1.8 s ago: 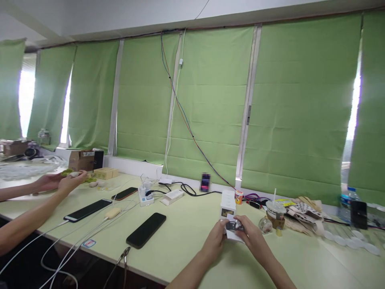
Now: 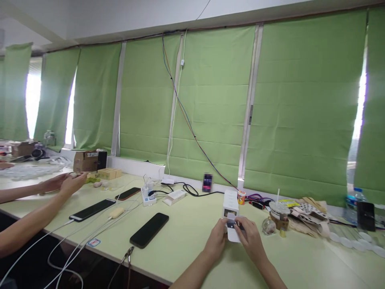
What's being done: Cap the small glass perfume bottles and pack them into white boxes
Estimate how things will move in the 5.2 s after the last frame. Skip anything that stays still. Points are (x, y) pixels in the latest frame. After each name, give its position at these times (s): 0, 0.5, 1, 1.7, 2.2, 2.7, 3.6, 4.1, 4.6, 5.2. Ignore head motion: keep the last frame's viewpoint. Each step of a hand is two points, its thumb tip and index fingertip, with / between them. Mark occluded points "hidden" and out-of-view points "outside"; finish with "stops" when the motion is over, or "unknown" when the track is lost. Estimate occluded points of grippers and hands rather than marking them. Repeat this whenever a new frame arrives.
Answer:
left hand: (225, 235)/(232, 222) (225, 234)/(231, 221) (225, 231)/(228, 218) (230, 234)/(225, 215) (230, 233)/(228, 220) (230, 234)/(232, 224) (231, 234)/(232, 224) (232, 239)/(234, 230) unknown
right hand: (237, 226)/(234, 222) (238, 229)/(234, 222) (241, 230)/(236, 222) (248, 227)/(242, 224) (249, 227)/(241, 222) (254, 225)/(251, 221) (248, 231)/(241, 225) (250, 229)/(246, 225) (247, 228)/(243, 224) (248, 228)/(243, 224)

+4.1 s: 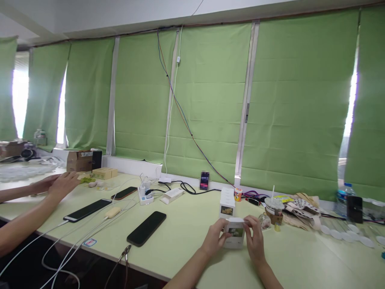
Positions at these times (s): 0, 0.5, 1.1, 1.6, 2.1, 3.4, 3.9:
white box with green picture: (235, 233) (235, 232) (234, 232) (234, 231) (233, 231) (232, 232) (226, 225)
right hand: (246, 225)/(242, 221) (243, 224)/(239, 220) (244, 224)/(239, 220) (242, 225)/(238, 220) (241, 224)/(237, 219) (240, 225)/(235, 217) (236, 225)/(233, 214)

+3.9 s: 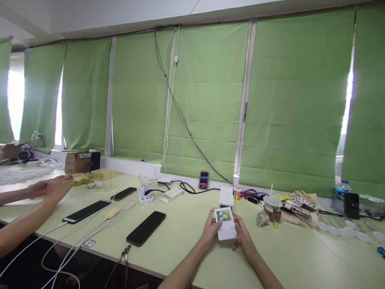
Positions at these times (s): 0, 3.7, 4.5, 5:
white box with green picture: (226, 224) (223, 188) (222, 164) (220, 168)
white box with red picture: hidden (224, 199) (224, 208) (224, 207)
left hand: (224, 221)/(218, 210) (220, 215)/(219, 209) (220, 213)/(219, 207) (219, 213)/(217, 202)
right hand: (235, 224)/(232, 213) (231, 225)/(228, 216) (228, 178)/(229, 174) (227, 182)/(227, 178)

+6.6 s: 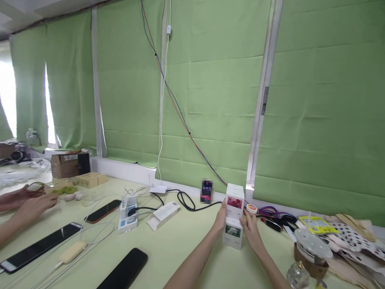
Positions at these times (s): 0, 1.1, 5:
unfolded white carton with pink picture: (163, 215) (196, 237) (226, 274)
left hand: (224, 201)/(233, 199) (198, 245)/(192, 231) (185, 216)/(193, 213)
right hand: (243, 219)/(243, 210) (241, 254)/(238, 267) (234, 264)/(234, 262)

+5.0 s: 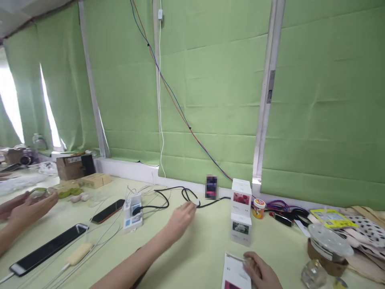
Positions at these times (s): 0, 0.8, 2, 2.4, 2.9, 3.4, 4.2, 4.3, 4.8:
unfolded white carton with pink picture: (236, 275) outside outside (254, 248) (228, 247) (237, 247) (242, 256) stops
left hand: (189, 214)/(198, 211) (252, 283)/(241, 277) (242, 278)/(241, 252) (242, 278)/(228, 242) (237, 264)/(234, 248) (238, 265)/(232, 248) (247, 286)/(237, 244) (246, 287)/(236, 242) (243, 278)/(236, 239)
right hand: (244, 263)/(243, 260) (260, 263)/(260, 257) (266, 275)/(260, 278) (282, 276)/(274, 274) outside/(255, 268) (263, 280)/(266, 262) (265, 282)/(258, 258) (267, 281)/(257, 259) (271, 277)/(255, 255)

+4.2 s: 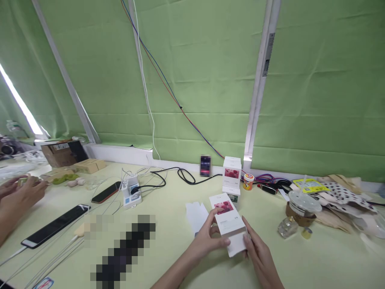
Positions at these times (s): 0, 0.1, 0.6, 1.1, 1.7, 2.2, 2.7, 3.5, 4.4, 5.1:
left hand: (229, 240)/(224, 211) (228, 241)/(223, 209) (227, 235)/(223, 207) (230, 241)/(223, 206) (230, 245)/(224, 210) (227, 244)/(224, 209) (226, 246)/(222, 206) (227, 240)/(220, 204) (229, 246)/(223, 209) (232, 249)/(228, 215)
right hand: (245, 236)/(242, 220) (247, 235)/(240, 221) (250, 232)/(239, 218) (246, 236)/(242, 215) (248, 236)/(245, 216) (247, 238)/(245, 217) (249, 235)/(243, 217) (246, 237)/(243, 216) (245, 233)/(246, 239) (246, 232)/(248, 222)

